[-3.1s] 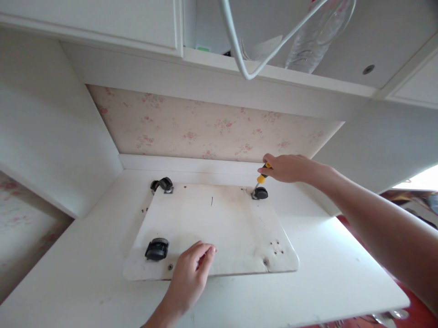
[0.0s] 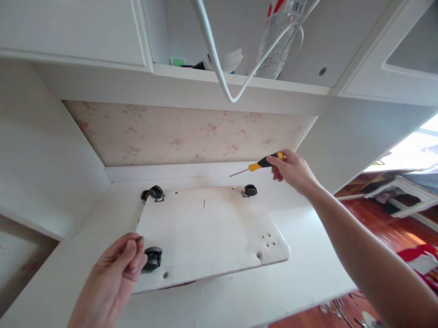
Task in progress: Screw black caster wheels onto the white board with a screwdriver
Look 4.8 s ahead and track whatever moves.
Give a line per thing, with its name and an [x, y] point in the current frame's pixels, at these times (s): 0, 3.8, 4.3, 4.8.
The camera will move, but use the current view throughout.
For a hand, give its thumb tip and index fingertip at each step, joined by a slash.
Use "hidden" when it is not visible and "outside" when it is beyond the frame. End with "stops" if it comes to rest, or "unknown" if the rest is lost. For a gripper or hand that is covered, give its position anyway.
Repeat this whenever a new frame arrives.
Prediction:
yellow and black screwdriver: [256, 166] hidden hidden [272, 246]
small dark screw: [140, 238] [209, 223] [208, 221] [233, 203]
left hand: [138, 243]/[136, 239] [205, 229]/[207, 222] [205, 229]/[206, 221] [220, 234]/[223, 229]

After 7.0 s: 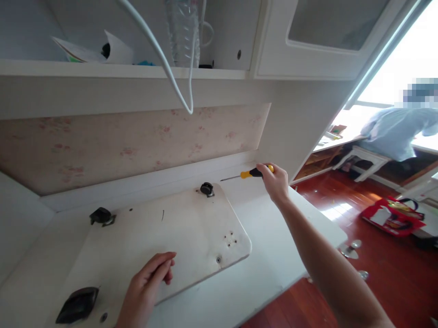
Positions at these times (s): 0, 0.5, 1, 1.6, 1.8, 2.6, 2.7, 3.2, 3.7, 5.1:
yellow and black screwdriver: [248, 174] [231, 170] [227, 170] [224, 169] [220, 168] [213, 169] [212, 168] [211, 169] [211, 169] [215, 168]
small dark screw: [222, 180] [215, 188] [215, 190] [215, 190] [215, 191] [210, 194] [209, 194] hidden hidden hidden
left hand: [171, 262]/[175, 255] [173, 260]/[172, 254] [173, 260]/[172, 254] [172, 261]/[172, 255] [172, 260]/[172, 255] [168, 263]/[174, 259] [168, 263]/[176, 260] [167, 265]/[176, 262] stops
right hand: [259, 165]/[257, 170] [236, 156]/[239, 162] [230, 156]/[233, 162] [224, 155]/[228, 159] [220, 156]/[221, 153] [208, 160]/[212, 153] [206, 158]/[212, 152] [210, 161]/[212, 155] [211, 163]/[214, 158] [214, 160]/[216, 154]

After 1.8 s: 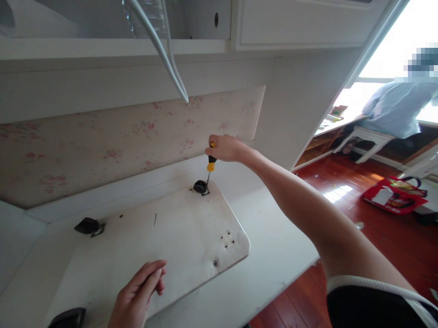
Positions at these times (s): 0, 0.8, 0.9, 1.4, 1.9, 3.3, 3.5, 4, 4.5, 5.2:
yellow and black screwdriver: [211, 165] [203, 167] [202, 166] [201, 166] [201, 167] [206, 165] [202, 167] stops
left hand: [161, 273]/[163, 265] [157, 277]/[165, 269] [157, 277]/[167, 271] [154, 280]/[166, 273] [154, 284]/[167, 277] [157, 284]/[168, 277] [158, 284]/[168, 275] [159, 284]/[168, 274] [159, 282]/[169, 273] [156, 285]/[168, 274]
right hand: [209, 151]/[211, 148] [195, 157]/[201, 148] [193, 156]/[201, 147] [198, 158]/[201, 151] [200, 160]/[204, 154] [203, 157]/[205, 150] [202, 160]/[204, 153] [203, 158]/[206, 150] [202, 159]/[204, 151] [199, 161]/[200, 152]

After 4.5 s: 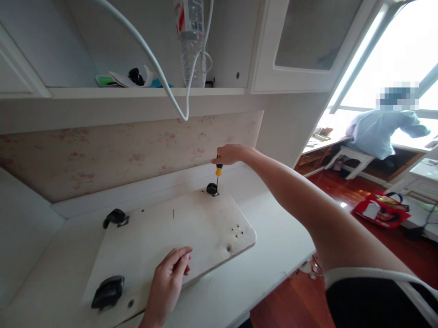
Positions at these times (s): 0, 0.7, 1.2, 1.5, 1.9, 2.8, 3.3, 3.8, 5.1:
yellow and black screwdriver: [219, 170] [217, 170] [217, 171] [220, 161] [211, 174] [206, 174] [207, 177] stops
right hand: [219, 163]/[219, 157] [217, 164]/[216, 158] [215, 166]/[222, 163] [218, 154]/[223, 151] [209, 163]/[215, 160] [203, 166]/[207, 162] [203, 169]/[208, 166] [203, 175]/[203, 171] [198, 167]/[209, 167]

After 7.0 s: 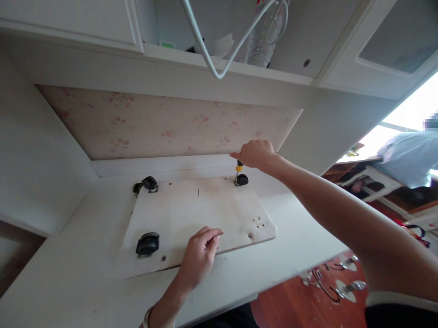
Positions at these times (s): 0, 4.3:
yellow and black screwdriver: [239, 168] [290, 221]
black caster wheel: [137, 188] [212, 207]
left hand: [220, 235]/[228, 233] [207, 218]/[202, 223]
right hand: [230, 154]/[244, 155] [307, 232]/[305, 241]

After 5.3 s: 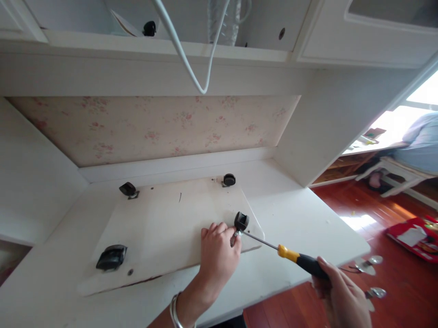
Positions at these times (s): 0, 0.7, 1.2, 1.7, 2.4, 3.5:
left hand: [236, 234]/[239, 236] [241, 239]/[245, 243] [240, 237]/[243, 243] [242, 236]/[243, 240] [242, 234]/[243, 239] [241, 248]/[246, 247]
right hand: [319, 262]/[317, 275] [317, 256]/[312, 272] [318, 257]/[313, 273] [318, 259]/[312, 276] [316, 257]/[310, 270] [318, 258]/[310, 268]

